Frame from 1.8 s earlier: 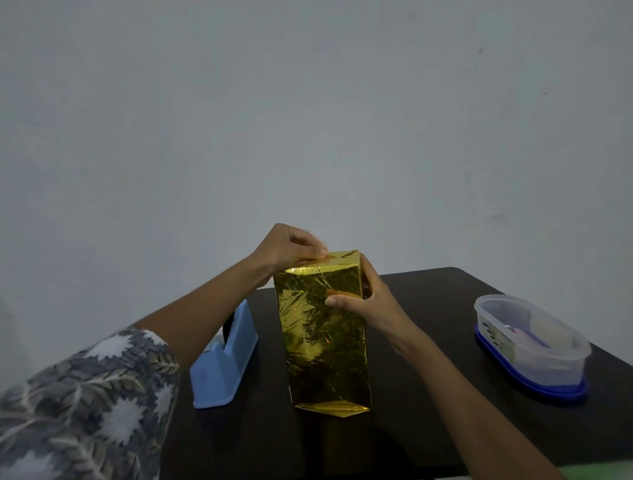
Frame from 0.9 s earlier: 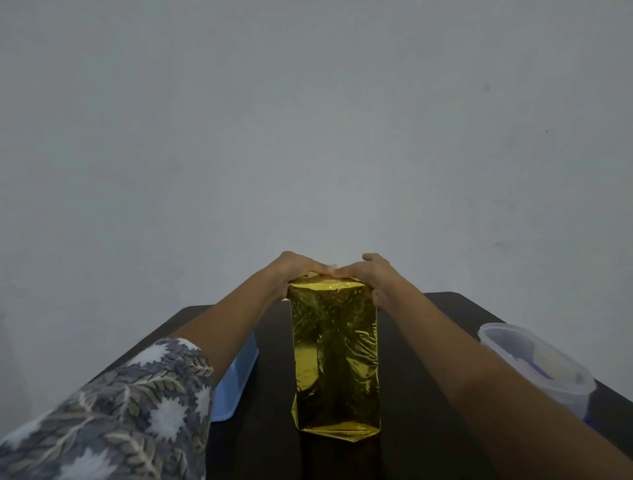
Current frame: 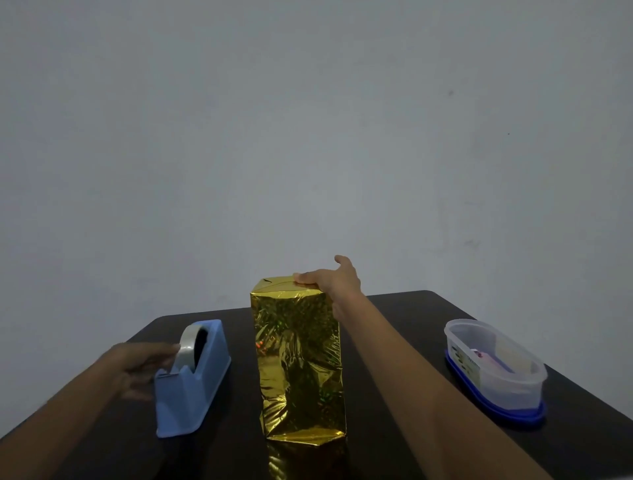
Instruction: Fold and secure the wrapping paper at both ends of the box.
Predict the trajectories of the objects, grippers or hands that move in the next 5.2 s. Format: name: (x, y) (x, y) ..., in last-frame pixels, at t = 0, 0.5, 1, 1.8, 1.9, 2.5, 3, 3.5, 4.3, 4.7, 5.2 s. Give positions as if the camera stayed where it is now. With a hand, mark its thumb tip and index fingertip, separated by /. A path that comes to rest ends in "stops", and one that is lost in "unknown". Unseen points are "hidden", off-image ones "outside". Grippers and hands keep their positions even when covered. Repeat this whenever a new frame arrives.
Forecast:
box wrapped in gold foil paper: (300, 361) (302, 358) (302, 349) (302, 350) (303, 350) (303, 349) (304, 348) (304, 349) (304, 349) (304, 355) (306, 365)
left hand: (180, 360)/(174, 364) (177, 356)/(173, 357) (183, 351)/(170, 360) (172, 357)/(169, 362) (168, 357)/(166, 362) (171, 375)/(170, 382) (135, 381)/(149, 399) (179, 365)/(173, 384) (177, 371)/(170, 386) (175, 398)/(165, 410) (220, 268)/(231, 272)

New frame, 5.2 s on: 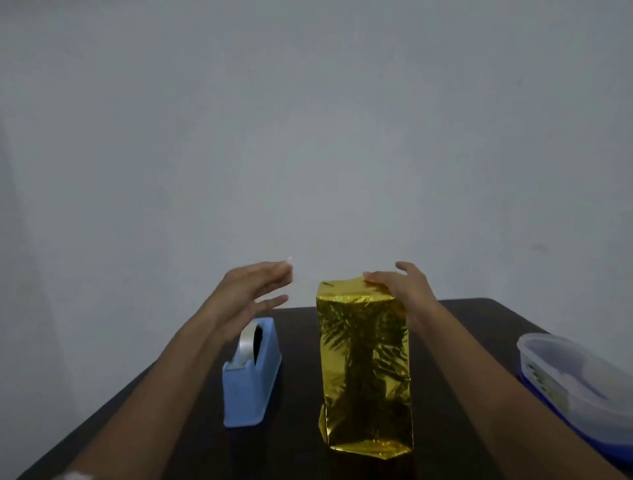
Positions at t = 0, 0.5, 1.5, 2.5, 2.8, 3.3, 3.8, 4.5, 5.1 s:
box wrapped in gold foil paper: (365, 368) (363, 364) (362, 367) (362, 365) (359, 363) (361, 361) (378, 292) (379, 338) (372, 338)
piece of clear tape: (289, 261) (350, 266) (362, 278) hidden hidden hidden hidden hidden hidden
left hand: (288, 268)/(295, 272) (351, 263)/(349, 268) (358, 279)/(357, 285) (371, 270)/(352, 273) (370, 267)/(352, 281) (392, 323)/(387, 278) (316, 312)/(346, 307) (364, 241)/(355, 226) (417, 228)/(396, 228)
right hand: (356, 271)/(388, 262) (358, 274)/(390, 261) (363, 273)/(391, 259) (372, 270)/(396, 255) (378, 270)/(398, 257) (422, 265)/(405, 282) (394, 280)/(413, 276) (382, 330)/(397, 285) (377, 332)/(395, 289)

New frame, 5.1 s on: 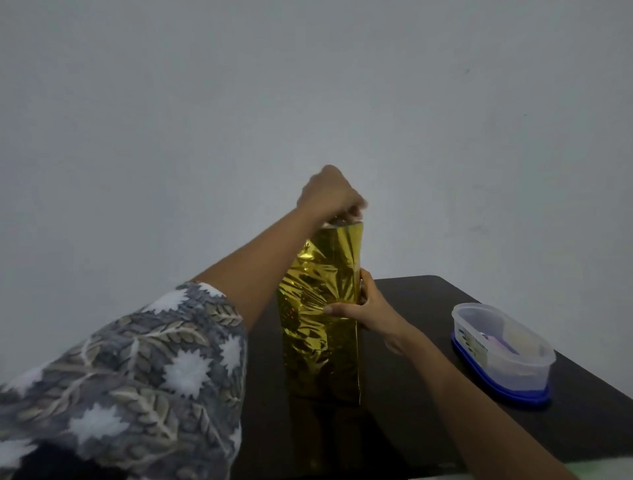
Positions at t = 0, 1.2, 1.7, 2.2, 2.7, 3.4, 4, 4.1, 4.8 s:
box wrapped in gold foil paper: (322, 315) (311, 318) (311, 317) (312, 319) (313, 323) (314, 320) (313, 323) (313, 325) (312, 331)
left hand: (366, 207)/(346, 208) (301, 312)/(295, 285) (302, 315)/(298, 287) (301, 313)/(299, 288) (255, 244)/(292, 282) (319, 267)/(304, 274) (318, 269)/(296, 273) (317, 269)/(295, 271) (256, 251)/(239, 268)
right hand: (326, 309)/(345, 267) (348, 257)/(346, 260) (333, 251)/(328, 253) (322, 254)/(322, 248) (316, 269)/(323, 250) (337, 240)/(337, 225) (311, 268)/(312, 257) (311, 271)/(316, 253) (311, 268)/(319, 247)

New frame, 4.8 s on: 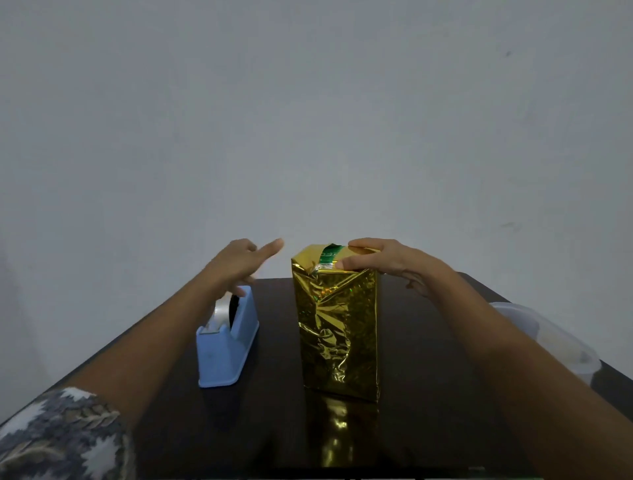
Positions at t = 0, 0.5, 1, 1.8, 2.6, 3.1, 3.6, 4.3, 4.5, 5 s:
left hand: (284, 240)/(265, 257) (223, 323)/(214, 326) (220, 313)/(218, 318) (210, 336)/(204, 337) (211, 354)/(205, 371) (353, 212)/(346, 230) (349, 242)/(341, 243) (346, 242)/(342, 250) (342, 230)/(337, 244) (357, 237)/(349, 245)

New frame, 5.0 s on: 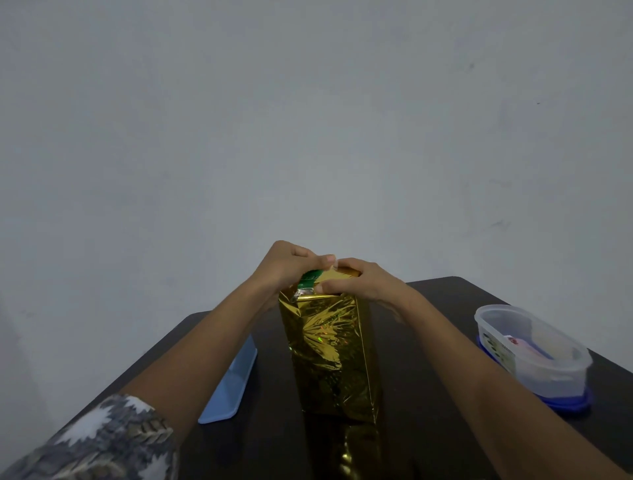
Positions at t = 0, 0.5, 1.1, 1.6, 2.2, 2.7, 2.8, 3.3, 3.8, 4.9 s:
piece of clear tape: hidden hidden hidden hidden hidden (325, 243) (325, 239) (322, 236) (322, 229) (340, 209)
left hand: (335, 258)/(329, 266) (330, 264)/(321, 270) (328, 267)/(325, 270) (329, 265)/(326, 257) (329, 255)/(314, 252) (327, 231)/(324, 231) (325, 228)/(322, 227) (320, 231)/(319, 227) (316, 233)/(323, 215) (333, 242)/(324, 225)
right hand: (317, 285)/(329, 260) (318, 284)/(331, 260) (317, 284)/(331, 260) (316, 284)/(330, 260) (316, 285)/(330, 259) (318, 284)/(332, 258) (318, 283)/(332, 257) (318, 282)/(330, 259) (336, 219)/(329, 226) (353, 194)/(356, 197)

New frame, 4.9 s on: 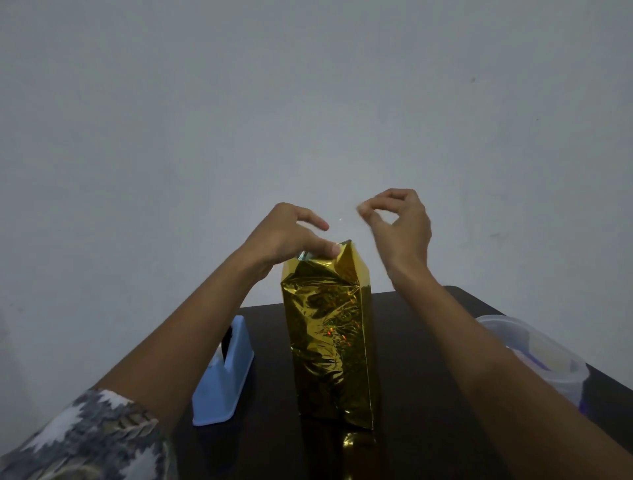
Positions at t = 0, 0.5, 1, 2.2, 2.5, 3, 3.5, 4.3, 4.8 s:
left hand: (339, 248)/(330, 230) (345, 213)/(343, 214) (288, 234)/(275, 222) (311, 236)/(304, 232) (337, 263)/(319, 258) (336, 263)/(321, 270) (333, 271)/(330, 273) (339, 268)/(287, 247) (327, 257)/(301, 250)
right hand: (360, 200)/(364, 203) (343, 204)/(348, 205) (367, 260)/(363, 264) (323, 287)/(334, 264) (321, 289)/(332, 266) (324, 288)/(334, 265) (320, 288)/(333, 266) (325, 288)/(331, 266) (330, 301)/(374, 249)

